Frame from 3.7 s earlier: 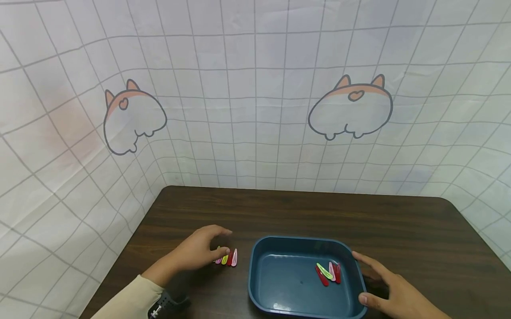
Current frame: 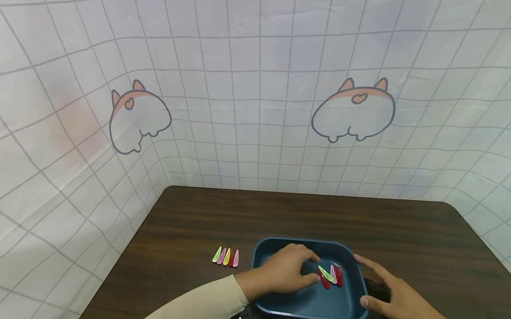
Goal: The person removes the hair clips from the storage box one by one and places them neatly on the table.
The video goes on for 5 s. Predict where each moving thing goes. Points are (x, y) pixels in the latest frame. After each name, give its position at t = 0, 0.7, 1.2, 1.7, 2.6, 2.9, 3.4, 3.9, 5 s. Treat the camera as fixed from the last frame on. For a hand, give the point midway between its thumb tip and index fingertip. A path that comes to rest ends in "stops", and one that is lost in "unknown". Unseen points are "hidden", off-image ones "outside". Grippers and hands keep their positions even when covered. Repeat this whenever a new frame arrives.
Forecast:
red hair clip: (324, 281) (324, 280) (325, 280) (325, 281) (324, 281) (323, 280) (319, 277) (319, 272) (300, 255)
left hand: (317, 266) (321, 272) (317, 272) (320, 276) (323, 278) (322, 277) (319, 275) (319, 268) (300, 252)

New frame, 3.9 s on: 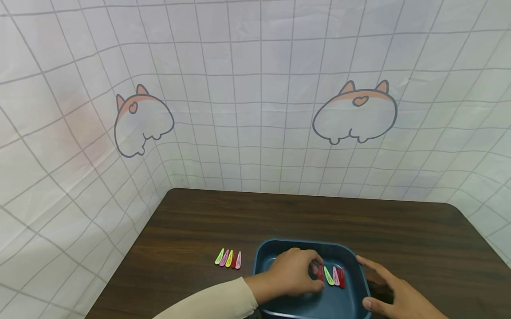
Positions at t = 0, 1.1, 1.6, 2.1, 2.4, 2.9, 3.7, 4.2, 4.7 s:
red hair clip: (321, 274) (302, 257) (286, 253) (273, 249) (264, 246) (251, 243) (233, 243) (224, 244) (218, 248)
left hand: (321, 270) (302, 254) (286, 250) (273, 247) (265, 243) (252, 240) (235, 240) (227, 241) (221, 244)

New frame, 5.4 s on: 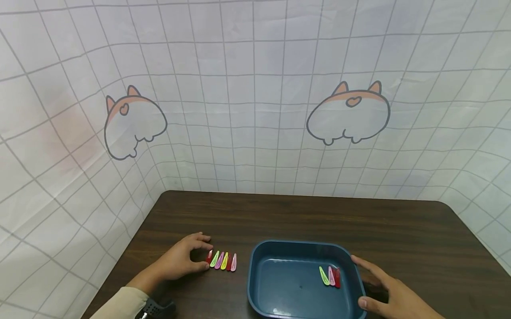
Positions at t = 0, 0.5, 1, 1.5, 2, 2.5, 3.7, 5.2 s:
left hand: (213, 252) (213, 253) (214, 246) (231, 240) (248, 244) (262, 247) (292, 257) (319, 265)

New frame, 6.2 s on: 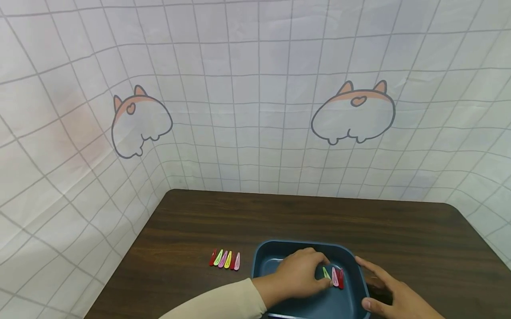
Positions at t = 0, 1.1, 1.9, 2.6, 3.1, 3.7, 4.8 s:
left hand: (327, 269) (325, 284) (324, 276) (324, 277) (321, 277) (326, 276) (327, 279)

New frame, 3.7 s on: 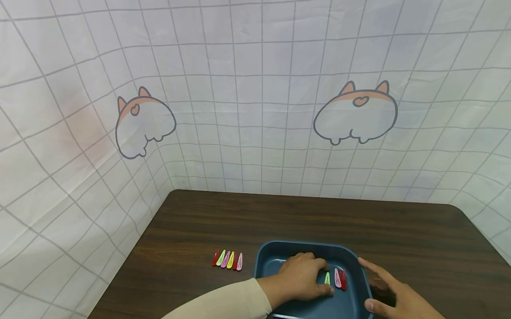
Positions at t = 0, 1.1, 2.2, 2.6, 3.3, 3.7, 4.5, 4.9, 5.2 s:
light green hair clip: (327, 279) (326, 281) (329, 277) (329, 273) (307, 263) (291, 257) (271, 249) (257, 243) (248, 241)
left hand: (328, 276) (329, 279) (330, 273) (331, 270) (310, 259) (293, 253) (273, 246) (260, 240) (251, 237)

